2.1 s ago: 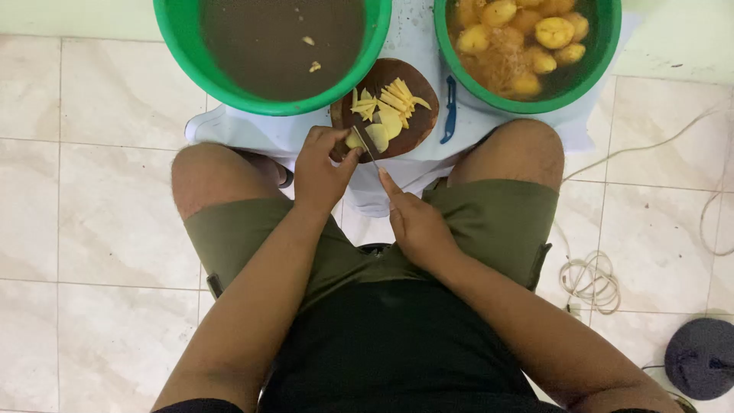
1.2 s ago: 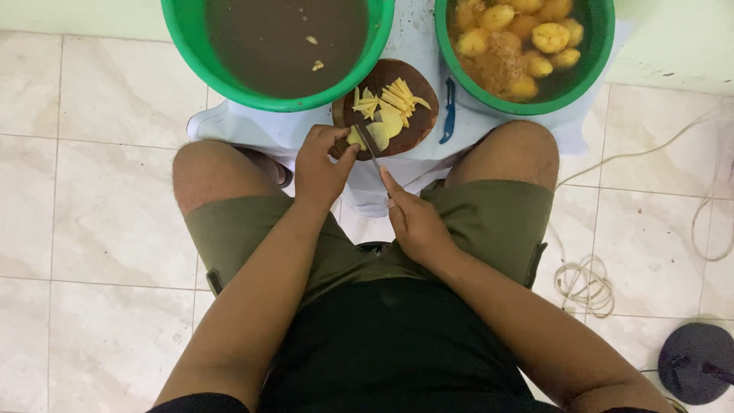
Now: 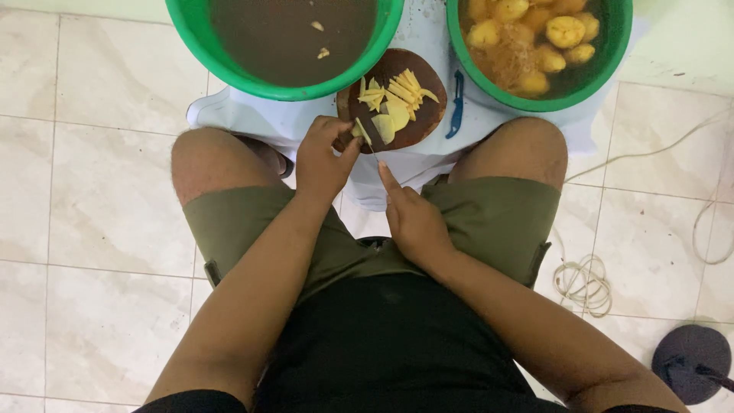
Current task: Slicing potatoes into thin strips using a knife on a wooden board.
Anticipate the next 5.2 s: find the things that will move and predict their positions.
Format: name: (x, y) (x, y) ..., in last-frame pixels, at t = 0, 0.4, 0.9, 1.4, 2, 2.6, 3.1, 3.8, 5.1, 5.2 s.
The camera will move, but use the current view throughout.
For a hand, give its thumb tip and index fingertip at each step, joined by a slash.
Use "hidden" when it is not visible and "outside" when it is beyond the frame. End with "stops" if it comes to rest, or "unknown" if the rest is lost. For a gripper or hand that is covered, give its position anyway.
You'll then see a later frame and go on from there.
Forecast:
kitchen knife with dark handle: (376, 158) (380, 157) (377, 161) (380, 161) (380, 160) (377, 158) (378, 160) (380, 160) (403, 156) (407, 158)
left hand: (357, 139)/(350, 130) (357, 138)/(351, 128) (355, 138)/(350, 129) (358, 140)/(353, 130) (358, 137)/(354, 126) (355, 137)/(352, 130) (354, 137)/(354, 132) (353, 137)/(352, 132) (390, 152)/(387, 130) (395, 148)/(384, 123)
right hand: (393, 198)/(381, 165) (396, 193)/(386, 158) (389, 196)/(377, 159) (396, 197)/(385, 162) (398, 197)/(389, 166) (391, 196)/(380, 163) (398, 199)/(386, 167) (399, 197)/(385, 163) (413, 190)/(409, 164) (421, 196)/(416, 164)

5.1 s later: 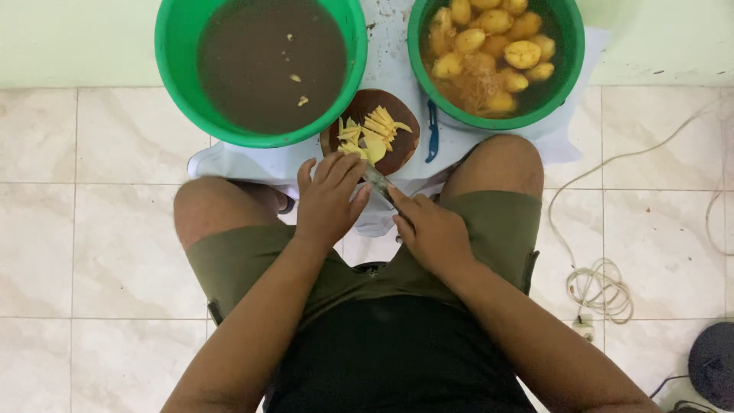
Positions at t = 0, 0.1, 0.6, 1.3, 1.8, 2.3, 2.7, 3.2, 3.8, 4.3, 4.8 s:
kitchen knife with dark handle: (382, 186) (385, 187) (433, 196) (371, 195) (387, 189) (382, 185) (373, 184) (374, 184) (368, 179) stops
thin potato slice: hidden hidden hidden (318, 164) (349, 173) (339, 160) (338, 161) (343, 160) stops
left hand: (370, 183)/(365, 164) (374, 179)/(362, 157) (370, 164)/(368, 147) (311, 173)/(308, 158) (334, 166)/(333, 181) (337, 171)/(332, 181) (340, 173)/(328, 164) (332, 166)/(332, 178) (343, 171)/(335, 157) (344, 173)/(338, 166) (340, 172)/(338, 162)
right hand: (394, 216)/(389, 192) (402, 221)/(394, 192) (447, 235)/(443, 204) (398, 217)/(380, 201) (402, 208)/(392, 188) (400, 209)/(390, 190) (393, 212)/(380, 183) (392, 210)/(378, 179) (388, 212)/(374, 181) (382, 218)/(367, 185) (388, 218)/(375, 186)

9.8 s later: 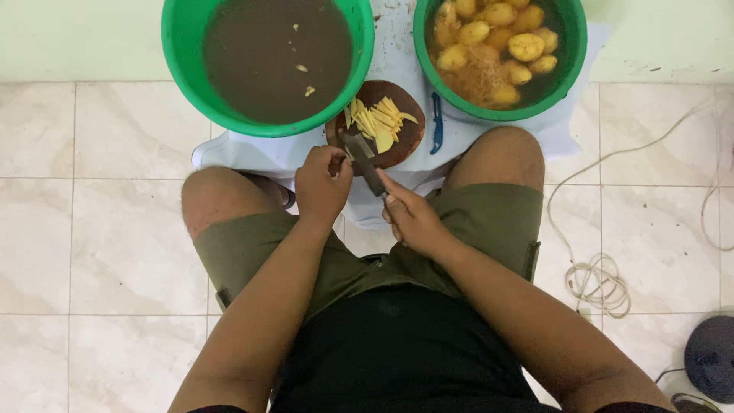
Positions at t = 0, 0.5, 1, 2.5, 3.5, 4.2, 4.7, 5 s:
kitchen knife with dark handle: (374, 180) (421, 161) (438, 149) (375, 169) (367, 165) (371, 161) (371, 164) (372, 168)
thin potato slice: (383, 140) (383, 140) (379, 143) (353, 151) stops
left hand: (345, 162)/(342, 157) (376, 162)/(369, 146) (374, 141)/(367, 140) (353, 164)/(345, 150) (351, 161)/(345, 153) (353, 157)/(348, 155) (352, 157)/(347, 152) (351, 154)/(345, 145)
right hand: (393, 198)/(379, 171) (429, 189)/(427, 153) (443, 171)/(443, 142) (400, 208)/(385, 178) (391, 207)/(375, 174) (392, 200)/(375, 168) (393, 205)/(377, 172) (393, 208)/(379, 178)

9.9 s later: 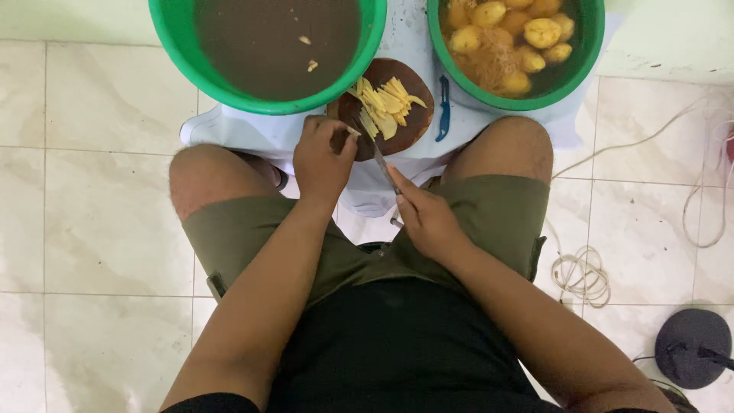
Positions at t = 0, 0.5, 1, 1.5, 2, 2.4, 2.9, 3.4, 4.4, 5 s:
kitchen knife with dark handle: (383, 166) (446, 154) (404, 159) (416, 151) (426, 146) (426, 145) (398, 155) (383, 159) (394, 156) (396, 160)
thin potato slice: (387, 126) (369, 125) (351, 124) (368, 119) (377, 118) (386, 106) (360, 96) (333, 130) (337, 131) (358, 133)
left hand: (350, 137)/(344, 130) (393, 126)/(386, 125) (336, 123)/(331, 117) (366, 124)/(364, 122) (388, 114)/(386, 111) (386, 103)/(381, 105) (358, 112)/(356, 112) (330, 140)/(334, 143) (332, 138)/(341, 147) (348, 136)/(354, 152)
right hand: (405, 199)/(391, 168) (456, 174)/(453, 138) (423, 195)/(413, 162) (431, 179)/(423, 145) (439, 173)/(433, 138) (438, 172)/(435, 137) (414, 188)/(405, 158) (406, 184)/(388, 159) (419, 189)/(404, 162) (413, 192)/(400, 162)

